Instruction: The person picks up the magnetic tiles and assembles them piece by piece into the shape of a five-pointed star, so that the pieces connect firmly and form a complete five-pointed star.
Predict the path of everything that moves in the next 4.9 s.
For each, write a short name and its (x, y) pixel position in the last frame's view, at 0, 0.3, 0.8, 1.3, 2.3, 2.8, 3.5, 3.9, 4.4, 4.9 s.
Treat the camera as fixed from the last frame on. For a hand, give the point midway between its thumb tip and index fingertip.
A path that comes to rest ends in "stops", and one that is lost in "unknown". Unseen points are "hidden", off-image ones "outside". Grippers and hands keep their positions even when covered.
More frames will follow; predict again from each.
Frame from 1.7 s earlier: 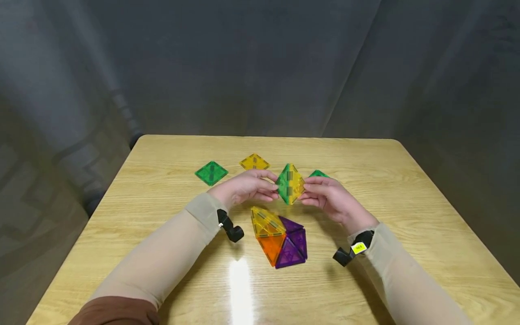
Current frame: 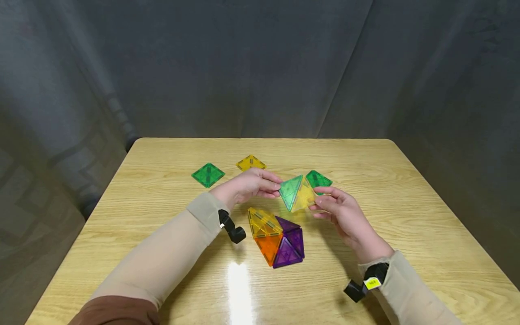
green and yellow magnetic tile pair: (297, 193) (296, 201) (293, 209) (292, 211) (290, 216) (287, 217) (288, 217) (291, 215) stops
purple, orange and yellow tile assembly: (277, 238) (277, 238) (277, 238) (277, 238) (277, 238) (277, 238) (276, 239) (276, 234) (274, 230) (273, 228)
left hand: (285, 186) (285, 195) (287, 201) (285, 206) (284, 210) (284, 209) (286, 208) (285, 197) (276, 194) (211, 156)
right hand: (318, 196) (315, 208) (309, 215) (308, 217) (304, 219) (301, 215) (301, 215) (305, 214) (303, 211) (315, 185)

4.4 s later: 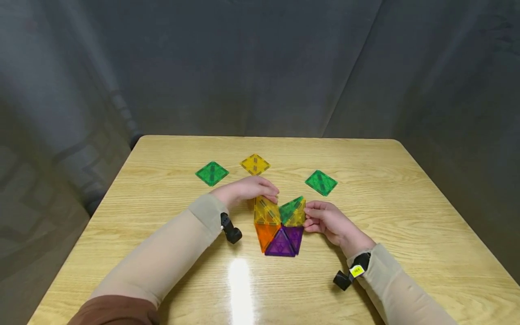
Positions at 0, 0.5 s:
left hand: (280, 194) (215, 155)
right hand: (307, 212) (321, 186)

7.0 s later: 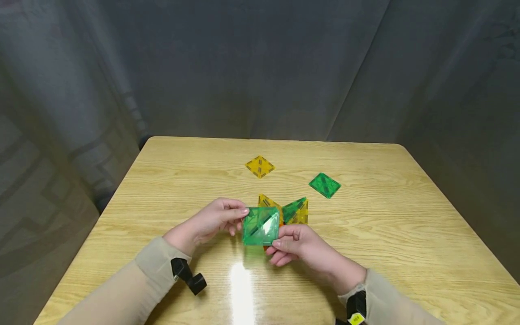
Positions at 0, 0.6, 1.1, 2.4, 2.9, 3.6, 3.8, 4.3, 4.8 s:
left hand: (251, 217) (253, 228) (256, 227) stops
right hand: (274, 249) (269, 257) (262, 260) (264, 261) (269, 259) stops

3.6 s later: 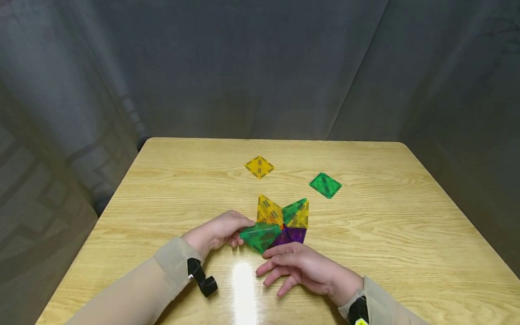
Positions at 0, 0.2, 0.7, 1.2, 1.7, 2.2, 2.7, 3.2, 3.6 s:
left hand: (258, 231) (257, 231) (257, 233) (257, 233) (258, 233) (256, 231) (256, 230) (244, 216) (262, 171)
right hand: (269, 263) (270, 262) (270, 261) (271, 262) (285, 248) (284, 248) (286, 245) (332, 200) (362, 181)

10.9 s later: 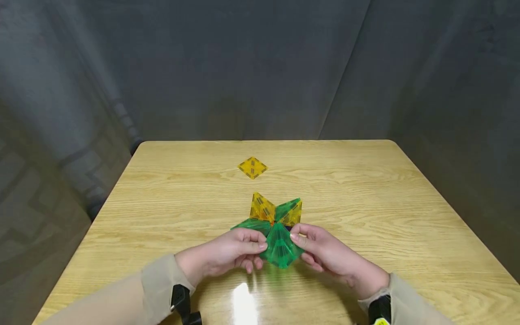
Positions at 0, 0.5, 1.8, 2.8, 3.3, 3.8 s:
left hand: (269, 253) (268, 260) stops
right hand: (295, 244) (295, 254) (287, 259) (290, 258) (287, 228) (282, 233)

